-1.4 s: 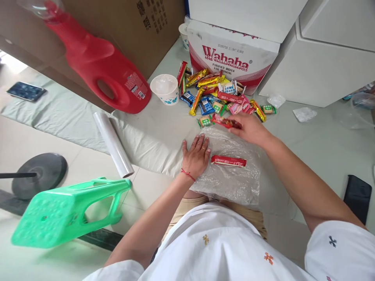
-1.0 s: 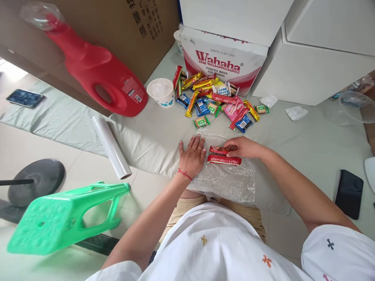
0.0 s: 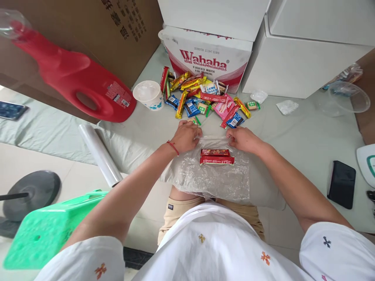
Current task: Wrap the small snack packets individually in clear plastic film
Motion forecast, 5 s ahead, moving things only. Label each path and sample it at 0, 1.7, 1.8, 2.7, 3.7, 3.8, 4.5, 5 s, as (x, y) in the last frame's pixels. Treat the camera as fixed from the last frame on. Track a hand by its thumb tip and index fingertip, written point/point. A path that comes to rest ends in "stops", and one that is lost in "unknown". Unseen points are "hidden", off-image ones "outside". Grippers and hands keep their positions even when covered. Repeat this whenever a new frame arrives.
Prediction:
red snack bar with white lettering: (217, 160) (215, 161) (214, 161) (218, 161) (230, 159) (228, 159) (213, 163) (218, 160)
clear plastic film sheet: (214, 168) (206, 158) (207, 158) (219, 158) (216, 156) (212, 155) (212, 158) (215, 156)
left hand: (196, 140)/(201, 139) (193, 151)/(201, 150) unknown
right hand: (229, 143)/(227, 139) (221, 145)/(218, 147) (221, 145)/(219, 148) (244, 146)/(244, 146) (235, 147)/(238, 150) (229, 147)/(231, 150) (208, 174)/(209, 157) (213, 176)/(210, 159)

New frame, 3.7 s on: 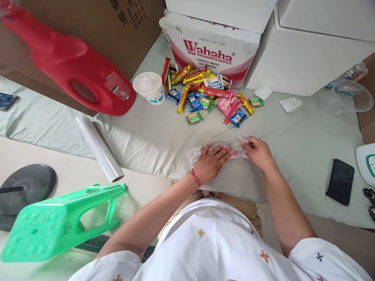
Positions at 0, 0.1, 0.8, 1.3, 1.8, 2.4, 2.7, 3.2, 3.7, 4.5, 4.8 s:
red snack bar with white lettering: (232, 155) (230, 156) (215, 159) (220, 156) (217, 157) (213, 159) (219, 160) (221, 161) (225, 170) (226, 168) (222, 166)
red and brown snack bar: (221, 148) (220, 148) (215, 150) (218, 148) (217, 149) (213, 151) (219, 152) (222, 153) (230, 164) stops
clear plastic film sheet: (218, 152) (214, 151) (215, 154) (218, 153) (218, 150) (216, 156) (220, 156) (223, 158) (229, 167) (228, 167) (226, 166)
left hand: (222, 162)/(234, 153) (221, 163)/(233, 154) (198, 160)/(196, 156) (211, 150)/(207, 152) (220, 163)/(218, 157) (219, 171)/(220, 163) (217, 174)/(222, 161) (213, 172)/(214, 177) unknown
right hand: (239, 143)/(241, 147) (232, 143)/(234, 147) (210, 170)/(211, 154) (215, 173)/(212, 155) (224, 174)/(223, 148) (221, 162)/(217, 150) (226, 149)/(221, 144) (225, 153)/(225, 153) (235, 157)/(231, 158) (237, 156)/(229, 163) (238, 155)/(227, 162)

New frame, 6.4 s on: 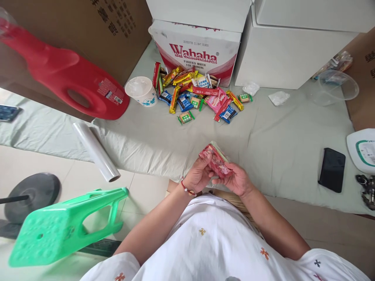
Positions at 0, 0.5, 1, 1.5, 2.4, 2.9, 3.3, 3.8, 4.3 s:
red snack bar with white lettering: (213, 163) (247, 153) hidden hidden hidden hidden hidden hidden hidden
red and brown snack bar: (217, 158) (250, 146) hidden hidden hidden hidden hidden hidden hidden
clear plastic film sheet: (216, 160) (248, 148) (333, 83) (323, 81) stops
white and blue paper cup: (141, 91) (141, 91) (141, 91) (141, 91) (142, 88) (224, 134) (254, 80) (229, 71) (273, 84)
folded clear plastic film piece: (251, 88) (251, 88) (251, 88) (250, 89) (240, 144) stops
left hand: (213, 153)/(217, 157) (222, 157)/(225, 159) (184, 171)/(183, 172) (176, 164)/(180, 163) (151, 100)/(151, 101) (218, 153)/(224, 153) (208, 155)/(212, 147) (197, 162)/(202, 161) (195, 161)/(199, 160)
right hand: (225, 161)/(216, 164) (262, 151)/(259, 153) (334, 90)/(325, 98) (252, 99)/(252, 102) (240, 161)/(235, 159) (246, 138)/(227, 133) (249, 88)/(260, 72) (223, 88)/(240, 44) (273, 92)/(280, 74)

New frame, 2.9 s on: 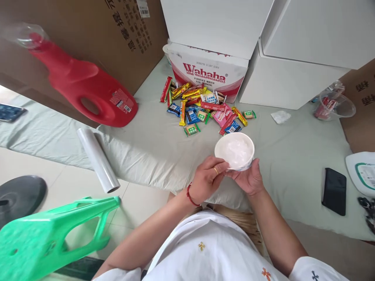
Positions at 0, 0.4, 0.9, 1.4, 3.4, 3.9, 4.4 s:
white and blue paper cup: (235, 152) (263, 103) (240, 92) (283, 110) hidden (336, 98) (336, 98)
left hand: (227, 169)/(232, 170) (215, 170)/(218, 162) (202, 176)/(206, 174) (200, 174)/(204, 174) (191, 174)/(194, 172) stops
right hand: (255, 156)/(234, 148) (257, 109)/(267, 95) (232, 106)/(250, 70) (282, 116)/(286, 99) unknown

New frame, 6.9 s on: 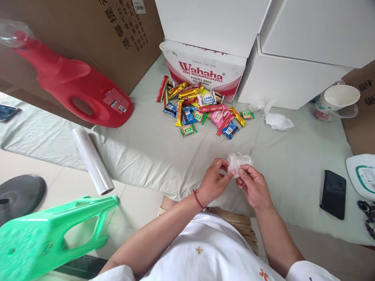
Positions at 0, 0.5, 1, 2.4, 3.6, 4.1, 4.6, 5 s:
folded clear plastic film piece: (244, 163) (244, 163) (244, 163) (194, 175) (210, 172) (216, 173) (227, 173) (228, 172)
long clear plastic film strip: (240, 162) (300, 132) (316, 152) (277, 120) (272, 123) stops
small whitish plastic film wad: (233, 164) (205, 165) (250, 150) (269, 102) stops
left hand: (235, 170)/(228, 168) (204, 164)/(197, 166) (243, 141)/(236, 145) (198, 178)/(196, 177) (196, 167)/(195, 173) (197, 169)/(191, 167) (216, 172)/(214, 175) (218, 167)/(215, 172)
right hand: (241, 168)/(240, 171) (311, 142)/(313, 146) (332, 168)/(337, 176) (286, 121)/(289, 117) (226, 170)/(227, 174) (228, 171)/(229, 171) (231, 173)/(231, 172) (230, 182)/(218, 183)

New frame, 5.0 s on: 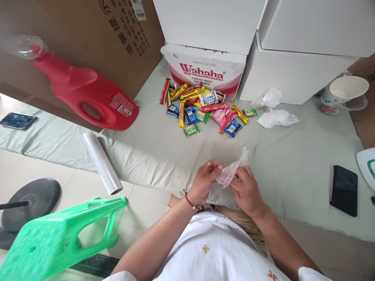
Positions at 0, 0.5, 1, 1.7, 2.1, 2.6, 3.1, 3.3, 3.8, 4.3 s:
folded clear plastic film piece: (232, 169) (234, 167) (229, 176) (232, 173) (228, 174) (228, 164) (240, 150) (238, 149) (234, 165) (229, 168)
left hand: (222, 164)/(219, 169) (227, 169)/(224, 170) (220, 166)/(218, 174) (196, 148)/(202, 159) (194, 148)/(201, 158) (197, 143)/(203, 152) (215, 145)/(209, 144) (229, 158)/(223, 153) (210, 142)/(210, 148) (205, 152)/(204, 158)
right hand: (235, 179)/(223, 181) (239, 183)/(225, 182) (245, 167)/(245, 157) (269, 191)/(267, 191) (269, 182)/(260, 181) (231, 197)/(229, 186) (240, 170)/(239, 172) (240, 166)/(238, 168) (264, 169)/(262, 173) (246, 175)/(255, 154)

